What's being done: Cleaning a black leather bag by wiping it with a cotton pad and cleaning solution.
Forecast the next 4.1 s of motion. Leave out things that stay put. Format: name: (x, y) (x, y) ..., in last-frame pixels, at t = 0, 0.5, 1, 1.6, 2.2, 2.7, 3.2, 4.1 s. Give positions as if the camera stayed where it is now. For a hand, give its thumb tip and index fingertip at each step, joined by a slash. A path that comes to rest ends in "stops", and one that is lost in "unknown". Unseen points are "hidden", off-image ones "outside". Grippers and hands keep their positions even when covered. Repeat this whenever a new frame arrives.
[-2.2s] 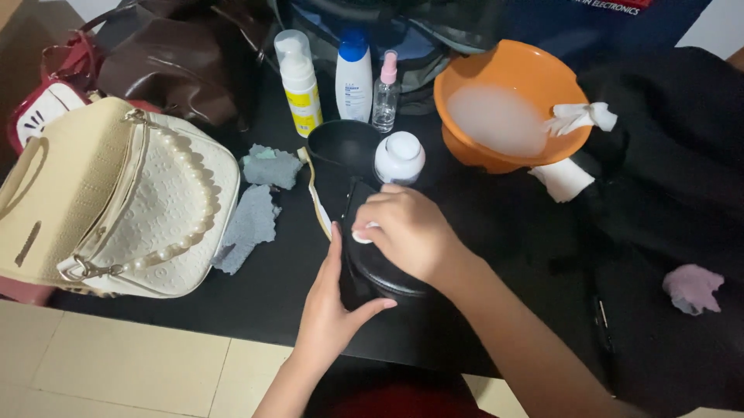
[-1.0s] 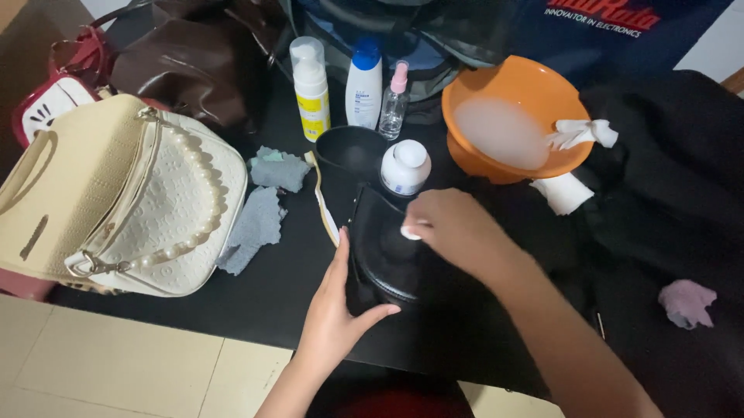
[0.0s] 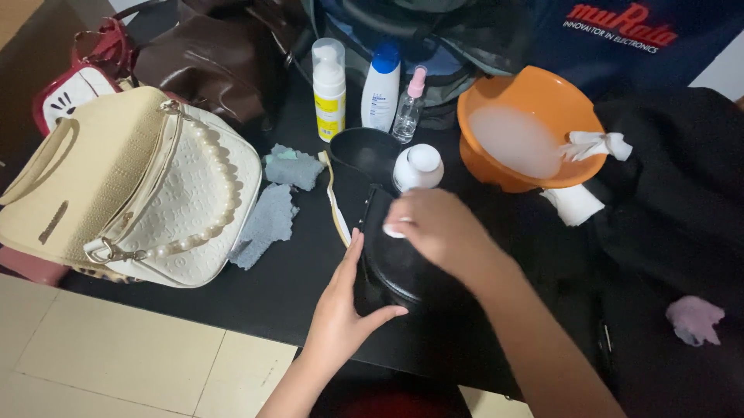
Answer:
white cotton pad: (394, 230) (365, 242) (390, 208) (396, 203) (433, 226) (433, 231) (387, 218) (376, 234)
left hand: (405, 313)/(357, 234) (402, 310)/(356, 237) (403, 310)/(357, 233) (402, 310)/(356, 233) (402, 312)/(358, 235) (402, 311)/(358, 234) (401, 311)/(359, 236) (398, 308)/(340, 236)
right hand: (394, 224)/(394, 231) (359, 238)/(363, 247) (396, 204)/(392, 208) (399, 202)/(405, 213) (437, 229)/(429, 230) (439, 233)/(437, 238) (385, 213)/(384, 218) (383, 226)/(380, 233)

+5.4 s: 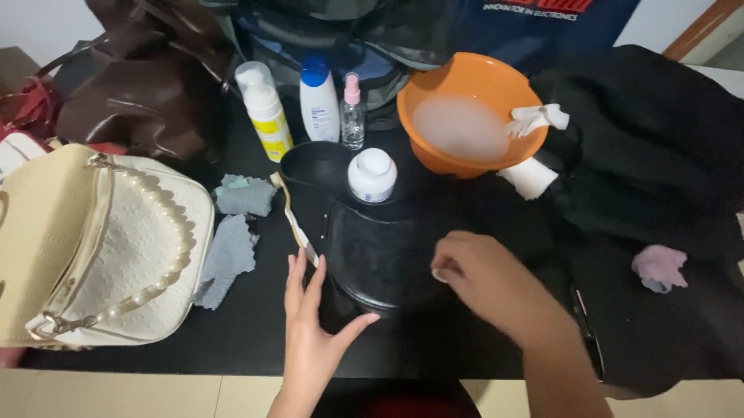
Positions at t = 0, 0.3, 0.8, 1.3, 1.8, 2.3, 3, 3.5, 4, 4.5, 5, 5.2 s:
white cotton pad: (439, 275) (464, 295) (488, 253) (466, 208) (457, 216) (464, 197) (463, 195) (439, 210) (463, 212) (470, 222) (456, 206) (444, 214)
right hand: (437, 276)/(437, 283) (468, 295)/(462, 298) (495, 262)/(481, 253) (478, 209)/(479, 217) (462, 216)/(479, 222) (498, 197)/(495, 213) (471, 192)/(480, 203) (448, 208)/(443, 213) (467, 218)/(448, 196) (472, 220)/(482, 230) (461, 204)/(469, 211) (448, 213)/(450, 215)

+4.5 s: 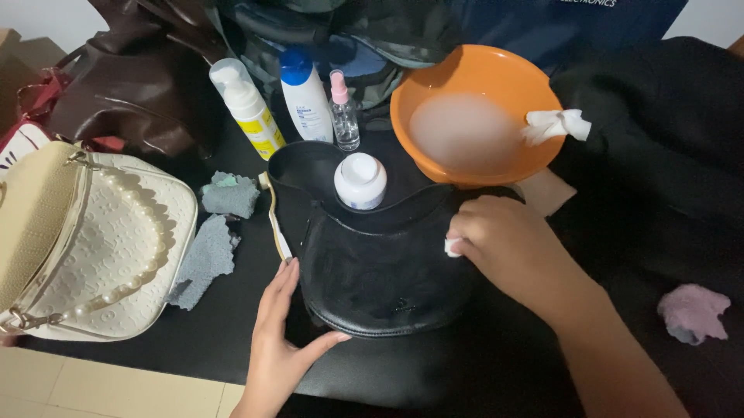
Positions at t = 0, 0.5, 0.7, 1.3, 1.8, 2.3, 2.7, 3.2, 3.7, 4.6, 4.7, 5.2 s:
white cotton pad: (452, 246) (439, 226) (422, 236) (439, 264) (466, 246) (453, 285) (442, 305) (453, 306) (416, 270) (387, 265) (410, 256) (372, 269)
right hand: (455, 244)/(466, 256) (446, 224)/(452, 233) (426, 235)/(428, 238) (442, 259)/(444, 268) (484, 247)/(478, 257) (486, 278)/(469, 294) (459, 295)/(458, 314) (468, 298)/(473, 319) (427, 262)/(431, 278) (388, 255)/(396, 269) (416, 249)/(416, 261) (379, 258)/(381, 273)

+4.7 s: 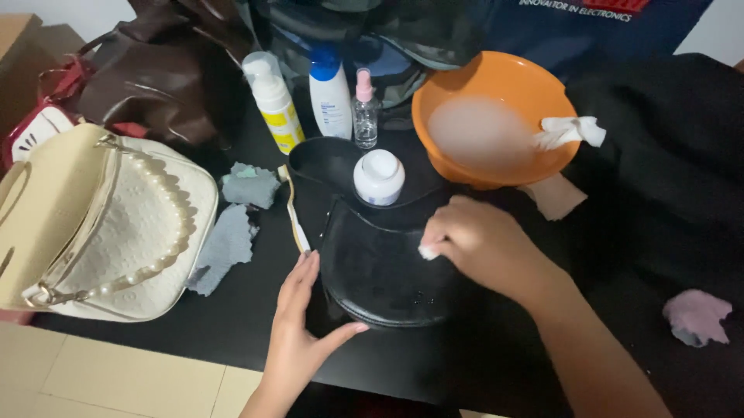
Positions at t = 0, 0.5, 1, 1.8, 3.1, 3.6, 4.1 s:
white cotton pad: (428, 251) (394, 260) (399, 309) (375, 285) (317, 234) (373, 232) (369, 251)
right hand: (434, 245)/(433, 256) (402, 250)/(402, 264) (400, 308)/(407, 321) (375, 281)/(384, 287) (315, 231)/(321, 236) (377, 232)/(378, 234) (368, 246)/(373, 258)

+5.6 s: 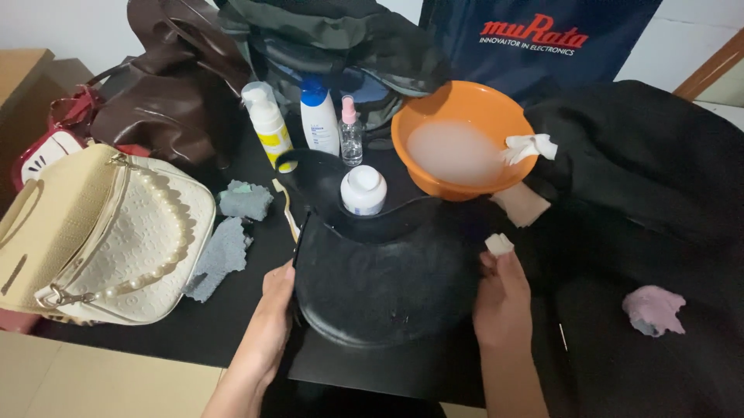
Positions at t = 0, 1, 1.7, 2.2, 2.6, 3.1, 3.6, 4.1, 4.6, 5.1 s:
black leather bag: (384, 284) (364, 268) (372, 243) (369, 237) (368, 236) (368, 245) (367, 295) stops
white cotton pad: (499, 244) (503, 234) (491, 205) (468, 194) (460, 184) (471, 195) (462, 248) (430, 240) (433, 231) (423, 229)
left hand: (290, 261)/(321, 251) (255, 254)/(273, 224) (280, 160)/(317, 158) (297, 152)/(328, 162) (296, 155)/(321, 162) (292, 180)/(324, 159) (298, 221)/(325, 220) (293, 215)/(324, 220) (291, 219)/(320, 229) (291, 225)/(319, 235)
right hand: (505, 255)/(492, 250) (507, 241)/(498, 227) (506, 213)/(491, 213) (474, 202)/(474, 191) (466, 191)/(464, 187) (471, 198)/(468, 194) (473, 253)/(464, 246) (429, 236)/(427, 239) (435, 229)/(432, 233) (424, 226)/(422, 229)

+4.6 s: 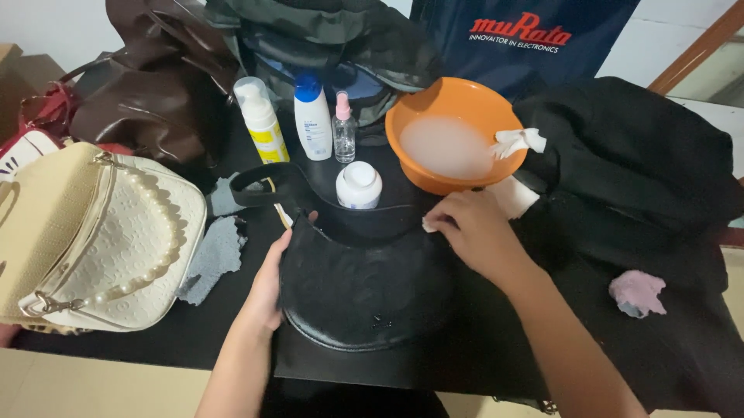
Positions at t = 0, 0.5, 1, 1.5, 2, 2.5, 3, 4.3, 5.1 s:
white cotton pad: (430, 224) (421, 222) (402, 249) (412, 272) (440, 271) (437, 255) (428, 281) (387, 321) (382, 283)
left hand: (288, 216)/(316, 226) (288, 221)/(316, 232) (287, 217)/(315, 230) (287, 214)/(313, 229) (288, 225)/(313, 237) (288, 228)/(312, 242) (286, 229)/(314, 216) (284, 231)/(310, 232) (285, 224)/(312, 236)
right hand: (433, 222)/(429, 225) (422, 219)/(420, 223) (410, 251)/(407, 254) (416, 273)/(414, 279) (443, 272)/(440, 276) (442, 256)/(438, 259) (429, 282)/(424, 292) (394, 315)/(398, 335) (387, 282)/(388, 290)

